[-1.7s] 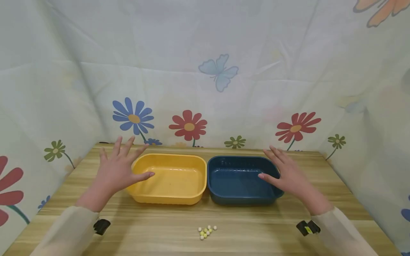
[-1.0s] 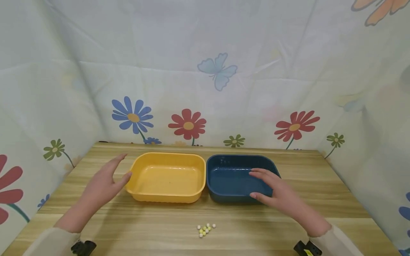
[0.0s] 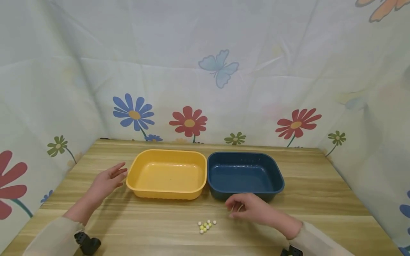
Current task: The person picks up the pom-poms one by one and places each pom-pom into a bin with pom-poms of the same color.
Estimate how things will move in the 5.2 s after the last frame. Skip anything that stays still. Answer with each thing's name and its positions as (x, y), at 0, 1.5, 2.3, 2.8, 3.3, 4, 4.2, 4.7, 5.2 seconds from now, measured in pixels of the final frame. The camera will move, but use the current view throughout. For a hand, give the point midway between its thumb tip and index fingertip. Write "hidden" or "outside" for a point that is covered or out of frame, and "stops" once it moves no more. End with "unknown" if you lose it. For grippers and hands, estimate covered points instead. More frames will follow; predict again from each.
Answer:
white pom-pom: (215, 222) (215, 224) (224, 209) (234, 188) (235, 174) (228, 167) (226, 168) (223, 172) (221, 177)
right hand: (223, 210) (212, 222) (220, 208) (229, 187) (232, 173) (224, 167) (222, 168) (218, 173) (217, 177)

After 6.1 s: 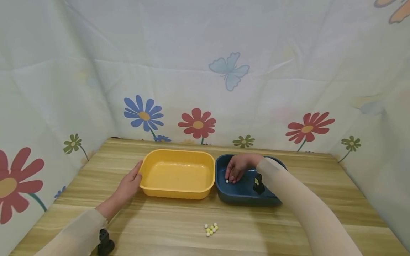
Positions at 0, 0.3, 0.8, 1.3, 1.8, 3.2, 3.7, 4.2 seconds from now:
yellow pom-pom: (217, 228) (217, 228) (217, 228) (217, 228) (217, 228) (218, 229) (217, 223) (213, 202)
right hand: (225, 178) (226, 173) (233, 169) (226, 195) (219, 216) (215, 227) (215, 222) (210, 203)

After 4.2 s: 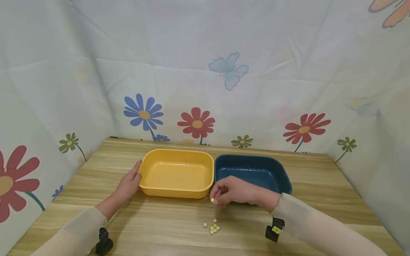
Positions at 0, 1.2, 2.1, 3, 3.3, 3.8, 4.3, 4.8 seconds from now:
yellow pom-pom: (212, 200) (201, 162) (185, 159) (175, 170) (174, 171) (173, 175) stops
right hand: (209, 201) (199, 163) (182, 160) (173, 170) (172, 171) (170, 174) (170, 175) (171, 169)

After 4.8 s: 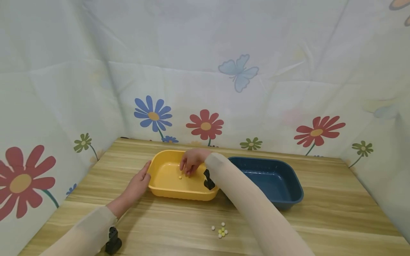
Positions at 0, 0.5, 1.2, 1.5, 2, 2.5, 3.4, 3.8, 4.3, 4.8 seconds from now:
white pom-pom: (223, 224) (223, 224) (223, 224) (223, 224) (223, 224) (223, 224) (224, 223) (223, 224) (225, 222) (236, 215)
right hand: (180, 170) (188, 162) (210, 173) (216, 187) (223, 207) (225, 218) (222, 221) (221, 222) (222, 221) (233, 214)

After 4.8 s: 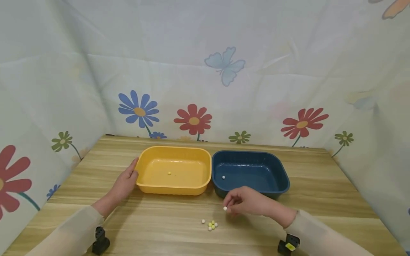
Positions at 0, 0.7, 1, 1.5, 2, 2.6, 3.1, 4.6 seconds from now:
white pom-pom: (225, 208) (239, 183) (244, 170) (246, 164) (241, 163) (236, 168) (234, 172) (231, 177)
right hand: (221, 208) (235, 184) (240, 171) (242, 164) (237, 162) (232, 167) (230, 172) (229, 175)

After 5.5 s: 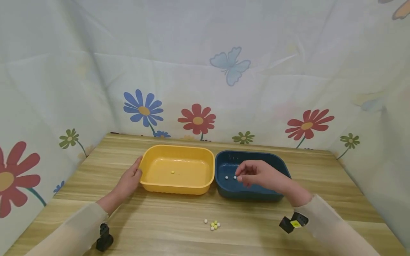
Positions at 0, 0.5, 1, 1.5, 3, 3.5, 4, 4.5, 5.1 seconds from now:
white pom-pom: (218, 225) (218, 225) (218, 225) (219, 225) (230, 204) (239, 180) (246, 166) (247, 165) (245, 173)
right hand: (232, 178) (222, 210) (218, 222) (215, 223) (226, 204) (235, 180) (242, 167) (243, 166) (242, 173)

